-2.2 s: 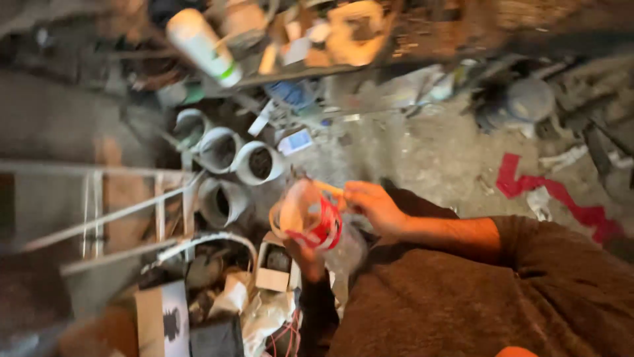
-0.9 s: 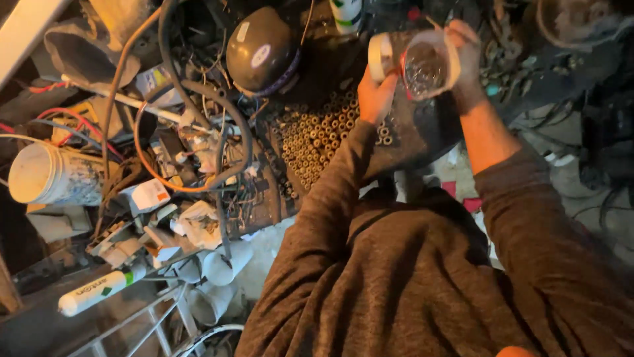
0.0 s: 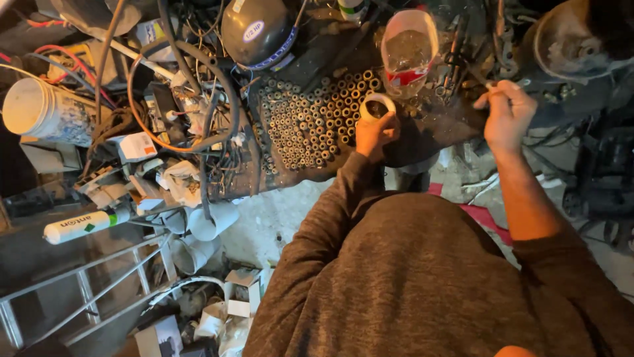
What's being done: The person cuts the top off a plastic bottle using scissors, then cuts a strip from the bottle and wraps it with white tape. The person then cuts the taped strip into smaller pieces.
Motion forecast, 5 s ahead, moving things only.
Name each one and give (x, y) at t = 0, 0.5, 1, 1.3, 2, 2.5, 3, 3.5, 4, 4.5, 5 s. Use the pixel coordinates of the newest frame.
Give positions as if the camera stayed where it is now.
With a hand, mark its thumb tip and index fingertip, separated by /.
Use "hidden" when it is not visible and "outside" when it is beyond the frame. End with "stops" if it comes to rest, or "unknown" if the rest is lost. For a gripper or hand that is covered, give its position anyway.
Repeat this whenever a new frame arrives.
clear cut plastic bottle: (408, 60) (408, 60) (408, 60) (408, 60) (408, 60) (408, 60) (399, 118) (403, 125) (403, 123) (408, 115) (411, 115)
red bottle label: (407, 77) (407, 77) (407, 77) (407, 77) (407, 77) (407, 77) (400, 92) (401, 97) (398, 95) (405, 88) (405, 92)
metal scissors: (477, 76) (480, 105) (435, 122) (436, 146) (434, 136) (443, 138) (432, 151) (438, 162) (436, 151) (437, 133) (443, 124)
left hand: (392, 115)/(388, 115) (400, 131)/(398, 134) (432, 143)/(428, 138) (427, 139)/(431, 134) (428, 127)/(431, 124) (418, 107)/(418, 81) (402, 76)/(396, 73) (400, 81)/(394, 85) (414, 72)/(410, 75) (430, 65)/(432, 59) (412, 60)/(417, 68)
right hand: (497, 90)/(489, 104) (496, 99)/(486, 107) (449, 127)/(453, 129) (435, 161)/(437, 154) (422, 155)/(426, 144) (435, 156)/(437, 149) (435, 168)/(427, 158) (447, 176)/(430, 173) (446, 172)/(434, 169) (450, 153)/(436, 144) (452, 143)/(442, 142)

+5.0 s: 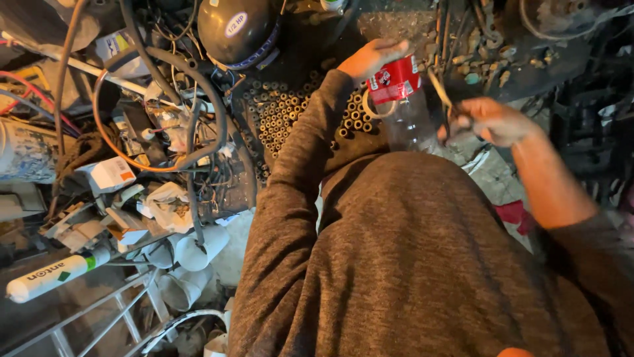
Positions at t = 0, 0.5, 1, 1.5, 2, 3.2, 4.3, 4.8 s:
clear cut plastic bottle: (402, 103) (401, 107) (411, 108) (405, 87) (394, 29) (413, 104) (399, 120) (379, 117)
red bottle label: (394, 80) (393, 82) (398, 83) (390, 64) (378, 22) hidden outside hidden
metal scissors: (445, 103) (423, 114) (429, 81) (434, 62) hidden hidden hidden hidden
left hand: (403, 45)/(406, 53) (391, 43)/(402, 55) (389, 36)/(399, 47) (383, 60)/(385, 57) (367, 35)/(371, 32) (406, 65)/(400, 61) (387, 167)/(412, 123) (358, 151)/(385, 121)
right hand: (458, 121)/(445, 122) (434, 124)/(427, 129) (436, 74)/(429, 71) (425, 37)/(436, 25) (406, 32)/(409, 5) unknown

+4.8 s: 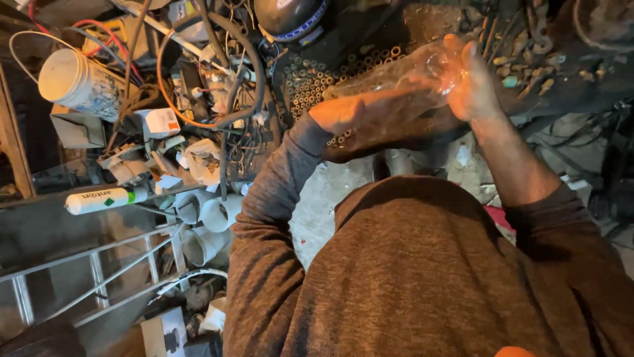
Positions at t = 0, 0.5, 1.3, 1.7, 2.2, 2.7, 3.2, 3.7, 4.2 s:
clear cut plastic bottle: (401, 91) (417, 51) (442, 46) (440, 20) (428, 9) (427, 12) (419, 17) stops
roll of tape: (410, 89) (410, 89) (410, 89) (410, 89) (410, 89) (410, 89) (412, 83) (409, 85) (396, 75)
left hand: (370, 113)/(405, 94) (342, 50)/(413, 38) (437, 50)/(446, 29) unknown
right hand: (475, 50)/(447, 43) (489, 12)/(451, 14) (436, 88)/outside (423, 45)/outside (429, 31)/outside (429, 42)/outside (451, 86)/(461, 62) (434, 92)/(432, 70) (409, 69)/(420, 67)

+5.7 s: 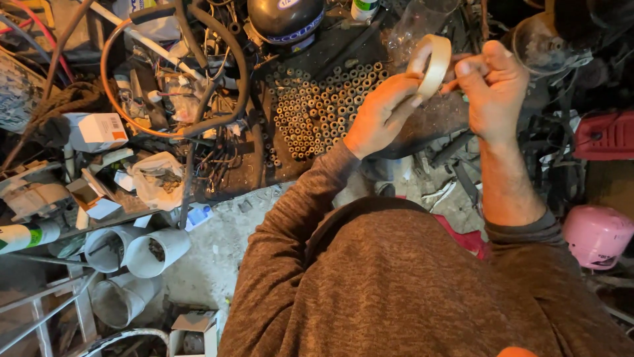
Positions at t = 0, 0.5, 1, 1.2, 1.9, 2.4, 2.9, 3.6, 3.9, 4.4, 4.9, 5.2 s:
roll of tape: (429, 67) (432, 70) (443, 89) (434, 100) (402, 100) (393, 106) (397, 100) (409, 96) (409, 99) (415, 105) (420, 113) (415, 114)
left hand: (419, 101)/(420, 87) (431, 108)/(431, 94) (431, 119)/(433, 109) (420, 118)/(421, 109) (397, 112)/(393, 104) (392, 118)/(386, 110) (393, 119)/(391, 111) (412, 127)/(419, 115) (411, 134)/(421, 120) (411, 131)/(418, 126) (408, 137)/(414, 130) (405, 138)/(409, 129)
right hand: (464, 66)/(474, 45) (438, 97)/(465, 92) (460, 89)/(479, 68) (455, 97)/(450, 77) (419, 103)/(413, 97) (408, 111)/(403, 106) (412, 108)/(411, 107) (437, 107)/(445, 106) (438, 108)/(445, 108) (446, 107)/(451, 103) (441, 120)/(439, 115) (436, 120)/(431, 116)

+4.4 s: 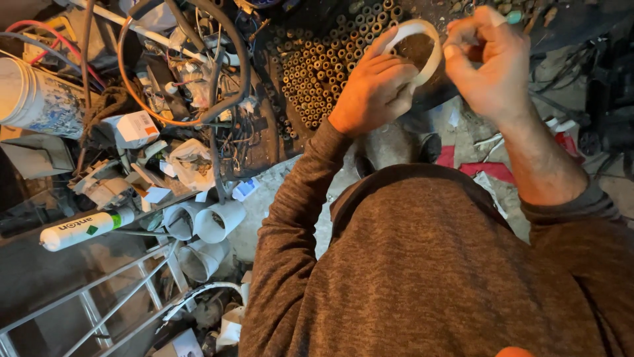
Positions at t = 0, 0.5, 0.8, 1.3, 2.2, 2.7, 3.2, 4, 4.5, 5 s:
roll of tape: (412, 53) (416, 62) (412, 64) (408, 62) (410, 62) (411, 67) (412, 59) (414, 67) (424, 71) (428, 61)
left hand: (409, 86)/(414, 79) (405, 93)/(409, 85) (400, 96)/(404, 85) (396, 91)/(403, 82) (398, 91)/(405, 76) (408, 93)/(418, 75) (423, 93)/(431, 68) (419, 101)/(423, 89) (412, 94)/(423, 85) (407, 70)/(414, 49)
right hand: (451, 47)/(457, 41) (440, 67)/(437, 62) (437, 68)/(430, 63) (434, 72)/(427, 66) (433, 69)/(427, 66) (433, 71)/(422, 66) (446, 66)/(455, 55) (451, 65)/(459, 61) (466, 67)/(461, 49) (477, 53)/(471, 36)

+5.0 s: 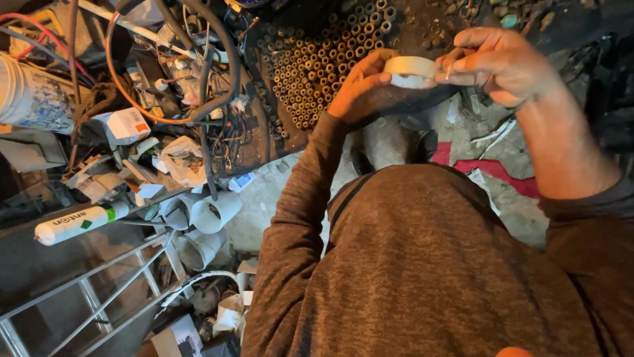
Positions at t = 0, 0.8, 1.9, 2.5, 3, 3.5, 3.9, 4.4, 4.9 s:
roll of tape: (412, 72) (414, 90) (359, 99) (395, 131) (396, 106) (368, 104) (392, 64) (388, 44) (381, 38)
left hand: (391, 82)/(400, 59) (398, 90)/(400, 61) (355, 124)/(366, 96) (386, 151)/(380, 143) (387, 145)/(384, 114) (393, 82)/(393, 69) (390, 43)/(390, 33) (382, 21)/(384, 15) (375, 11)/(374, 4)
right hand: (461, 66)/(456, 50) (467, 71)/(464, 60) (459, 64)/(456, 50) (472, 44)/(466, 40) (413, 95)/(408, 84) (395, 78)/(393, 60) (448, 14)/outside (481, 4)/(486, 4) outside

